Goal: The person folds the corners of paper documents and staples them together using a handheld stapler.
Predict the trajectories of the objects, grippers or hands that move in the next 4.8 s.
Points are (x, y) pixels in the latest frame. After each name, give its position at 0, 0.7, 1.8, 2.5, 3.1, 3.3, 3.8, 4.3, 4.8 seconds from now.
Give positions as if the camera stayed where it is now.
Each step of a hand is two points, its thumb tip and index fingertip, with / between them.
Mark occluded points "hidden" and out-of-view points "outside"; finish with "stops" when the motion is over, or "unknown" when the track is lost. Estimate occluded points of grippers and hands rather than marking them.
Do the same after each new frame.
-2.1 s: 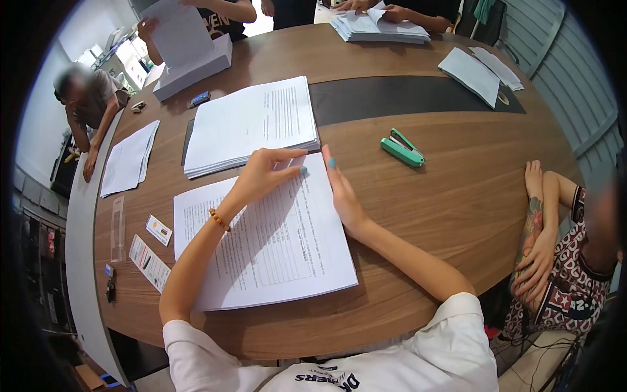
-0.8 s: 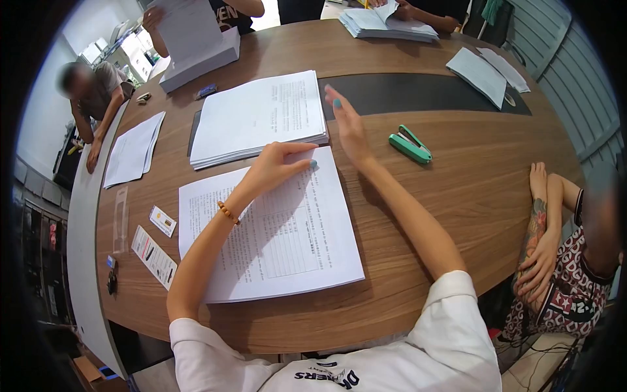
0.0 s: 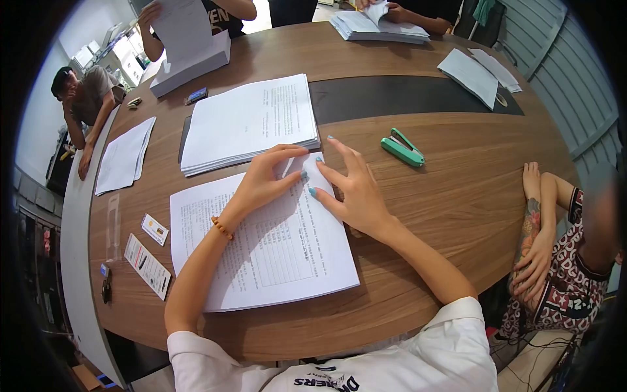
left hand: (296, 179)/(306, 151) (300, 180)/(304, 155) (288, 181)/(296, 176) (291, 182)/(294, 177) (294, 179)/(296, 168) (293, 179)/(298, 162) (290, 180)/(297, 171) stops
right hand: (318, 194)/(322, 166) (320, 190)/(318, 164) (323, 191)/(316, 167) (322, 189)/(319, 166) (323, 185)/(323, 153) (322, 187)/(324, 159) (324, 187)/(316, 166) (323, 188)/(326, 158) (323, 189)/(320, 167)

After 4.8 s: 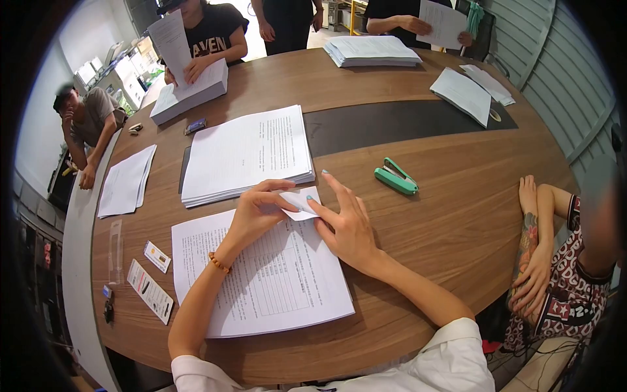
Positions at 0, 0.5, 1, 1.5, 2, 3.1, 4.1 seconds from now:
green handheld stapler: (396, 178) (396, 178) (396, 178) (396, 178) (396, 178) (342, 177) (330, 179)
thin set of printed sheets: (265, 267) (267, 266) (266, 267) (266, 267) (266, 267) (254, 265) (252, 263)
left hand: (286, 219)/(295, 209) (285, 217)/(293, 198) (287, 215)/(295, 197) (284, 199)/(295, 183) (286, 198)/(296, 184) (291, 195)/(300, 182) (293, 194)/(301, 181)
right hand: (318, 223)/(314, 202) (318, 221)/(318, 196) (319, 217)/(315, 190) (319, 198)/(316, 187) (315, 205)/(315, 184) (339, 193)/(333, 179) (325, 195)/(325, 182)

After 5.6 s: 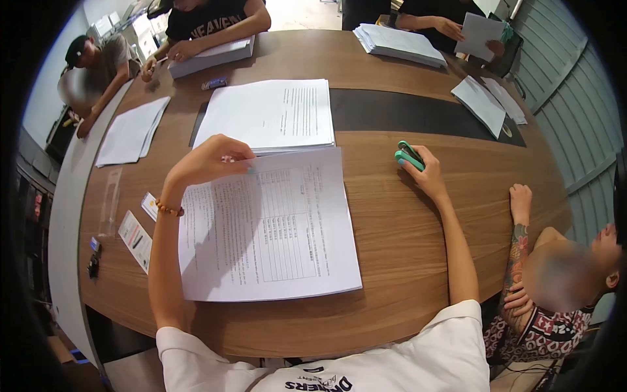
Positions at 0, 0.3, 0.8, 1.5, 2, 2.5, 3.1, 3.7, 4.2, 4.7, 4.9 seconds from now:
thin set of printed sheets: (266, 221) (239, 68) (271, 109) (267, 110) (267, 117) stops
stack of printed forms: (268, 239) (268, 239) (268, 239) (268, 239) (268, 239) (268, 239) (268, 239) (268, 239) (268, 239) (257, 234) (260, 230)
left hand: (247, 168)/(250, 163) (181, 41)/(188, 27) (266, 140)/(276, 135) (257, 144)/(267, 139) (301, 164)/(302, 149) (304, 174)/(305, 158) (307, 162)/(308, 152) (312, 169)/(314, 156) (311, 168)/(316, 154) (156, 176)/(183, 168) (164, 168)/(190, 168)
right hand: (402, 160)/(407, 148) (403, 160)/(408, 148) (402, 160)/(408, 149) (401, 163)/(408, 151) (402, 159)/(407, 144) (374, 133)/(355, 117) (375, 104)/(360, 89) (361, 106)/(363, 89) (358, 100)/(353, 84) (359, 144)/(332, 143) (350, 139)/(320, 151)

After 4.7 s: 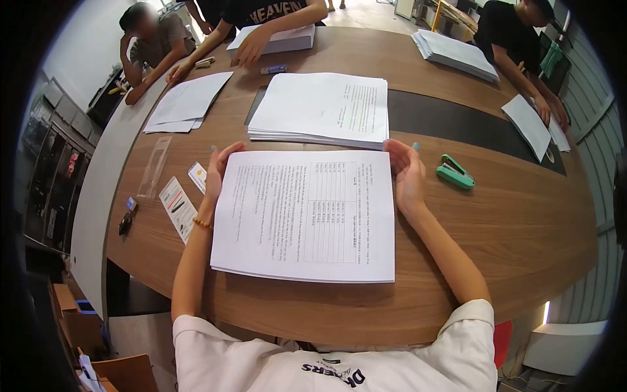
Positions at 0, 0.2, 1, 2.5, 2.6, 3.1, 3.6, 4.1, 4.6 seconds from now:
stack of printed forms: (305, 215) (308, 212) (309, 215) (326, 238) (330, 237) (334, 241) (340, 241) stops
left hand: (211, 146)/(238, 143) (220, 140)/(246, 144) (218, 134)/(238, 152) (248, 157)/(258, 172) (262, 158)/(268, 163) (395, 183)/(397, 174) stops
right hand: (413, 144)/(388, 140) (406, 138)/(376, 146) (406, 125)/(376, 149) (420, 158)/(383, 177) (427, 157)/(393, 166) (414, 214)/(417, 185) (406, 212)/(411, 187) (420, 197)/(406, 182) (424, 195)/(408, 178)

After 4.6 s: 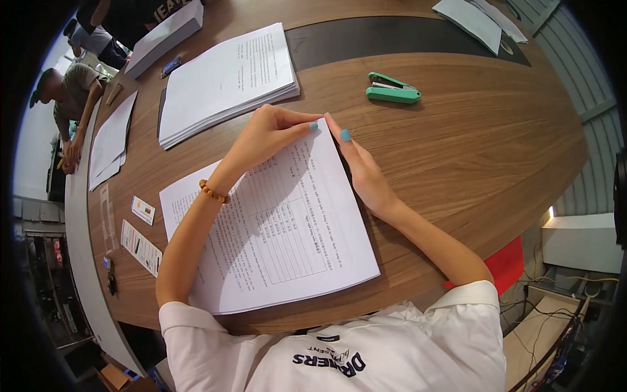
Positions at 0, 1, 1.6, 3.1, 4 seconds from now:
left hand: (309, 129)/(317, 118) (293, 160)/(297, 118) (301, 158)/(298, 123) (298, 130)/(307, 117) (299, 154)/(299, 120)
right hand: (346, 132)/(328, 116) (320, 178)/(325, 136) (324, 171)/(327, 131) (353, 286)/(322, 237) (328, 168)/(320, 136)

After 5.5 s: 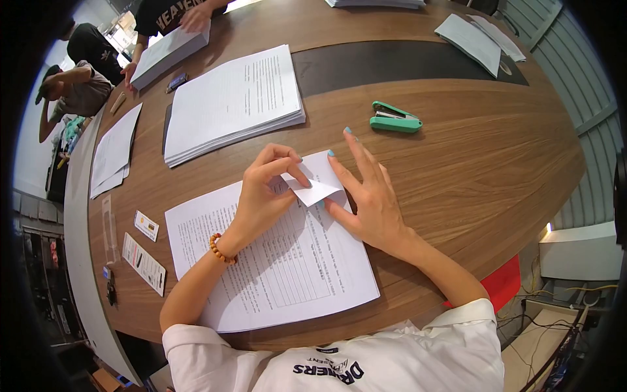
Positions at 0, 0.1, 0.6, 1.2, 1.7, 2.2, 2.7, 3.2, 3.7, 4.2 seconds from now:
left hand: (299, 191)/(304, 185) (299, 191)/(304, 186) (301, 190)/(304, 184) (298, 190)/(304, 183) (299, 189)/(304, 177) (302, 190)/(309, 181) (302, 189)/(306, 175) (300, 189)/(303, 180) (302, 176)/(308, 152) (300, 167)/(312, 144)
right hand: (329, 204)/(335, 160) (329, 204)/(334, 162) (329, 204)/(326, 168) (331, 202)/(330, 161) (328, 202)/(325, 163) (329, 203)/(323, 166) (328, 202)/(333, 158) (329, 203)/(326, 165) (339, 186)/(333, 158) (335, 187)/(335, 154)

